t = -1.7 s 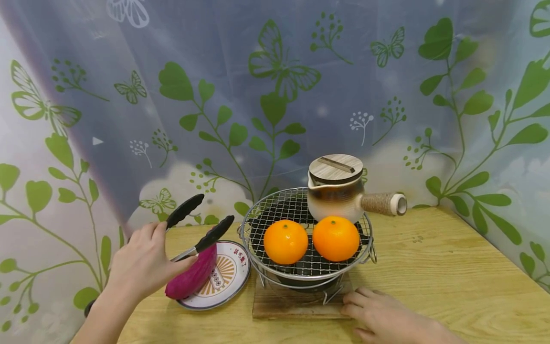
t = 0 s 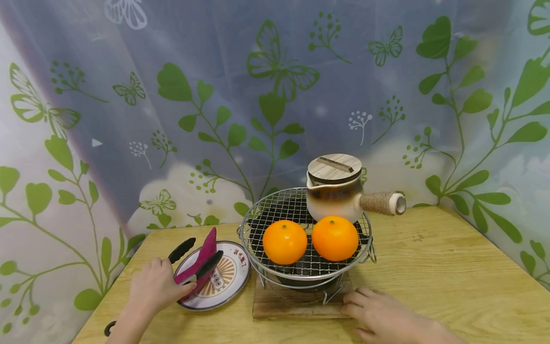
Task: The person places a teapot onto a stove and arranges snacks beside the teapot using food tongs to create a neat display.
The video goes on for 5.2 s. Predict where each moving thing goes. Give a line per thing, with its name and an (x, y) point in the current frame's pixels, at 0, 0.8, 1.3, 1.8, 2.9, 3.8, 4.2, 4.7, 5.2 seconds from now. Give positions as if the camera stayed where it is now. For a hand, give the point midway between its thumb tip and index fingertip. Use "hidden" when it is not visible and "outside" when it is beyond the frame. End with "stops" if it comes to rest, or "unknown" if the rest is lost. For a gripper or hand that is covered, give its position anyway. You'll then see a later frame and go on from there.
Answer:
metal food tongs with black tips: (175, 273) (176, 283) (176, 284) (177, 285) (179, 287) (171, 280) (166, 271) (164, 256) (170, 247)
purple sweet potato: (197, 269) (197, 269) (197, 269) (198, 266) (200, 266) (197, 257) (194, 249) (197, 231) (204, 222)
left hand: (186, 274) (190, 280) (190, 282) (189, 282) (193, 280) (188, 270) (184, 263) (183, 247) (189, 235)

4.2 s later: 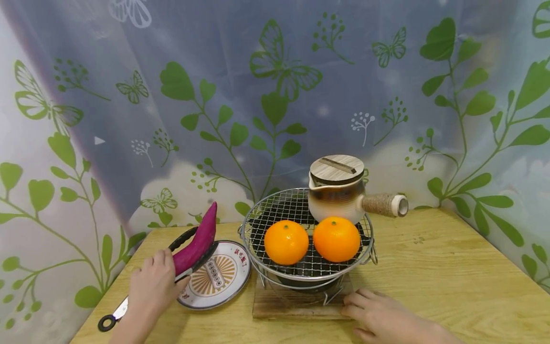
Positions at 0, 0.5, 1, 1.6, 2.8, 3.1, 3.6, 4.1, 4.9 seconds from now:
metal food tongs with black tips: (167, 269) (165, 254) (171, 246) (180, 235) (208, 218) (214, 217) (220, 218) (226, 216) (234, 212)
purple sweet potato: (196, 247) (198, 230) (205, 221) (218, 209) (246, 202) (251, 202) (259, 203) (264, 203) (271, 202)
left hand: (185, 262) (184, 246) (190, 234) (200, 223) (226, 213) (229, 214) (237, 216) (242, 215) (249, 211)

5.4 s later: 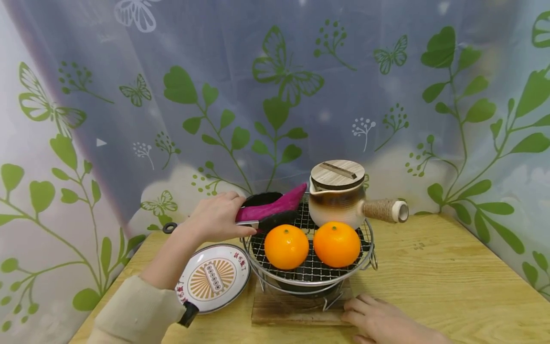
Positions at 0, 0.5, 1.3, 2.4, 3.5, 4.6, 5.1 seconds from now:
metal food tongs with black tips: (237, 216) (239, 216) (239, 216) (239, 214) (231, 212) (208, 208) (190, 209)
left hand: (252, 214) (253, 219) (253, 218) (255, 213) (247, 209) (225, 201) (210, 201)

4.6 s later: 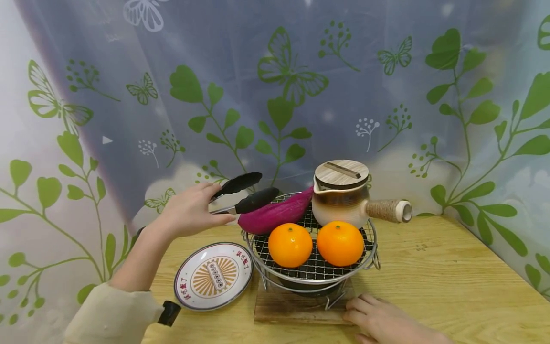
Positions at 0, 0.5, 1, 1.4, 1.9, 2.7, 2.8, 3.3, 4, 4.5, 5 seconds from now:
metal food tongs with black tips: (212, 205) (195, 207) (176, 214) (167, 222) (162, 231) (155, 243) (154, 244) (145, 253) (138, 267) (145, 270) (150, 274)
left hand: (230, 199) (215, 199) (197, 206) (188, 212) (181, 221) (174, 232) (173, 235) (162, 245) (154, 257) (160, 262) (164, 267)

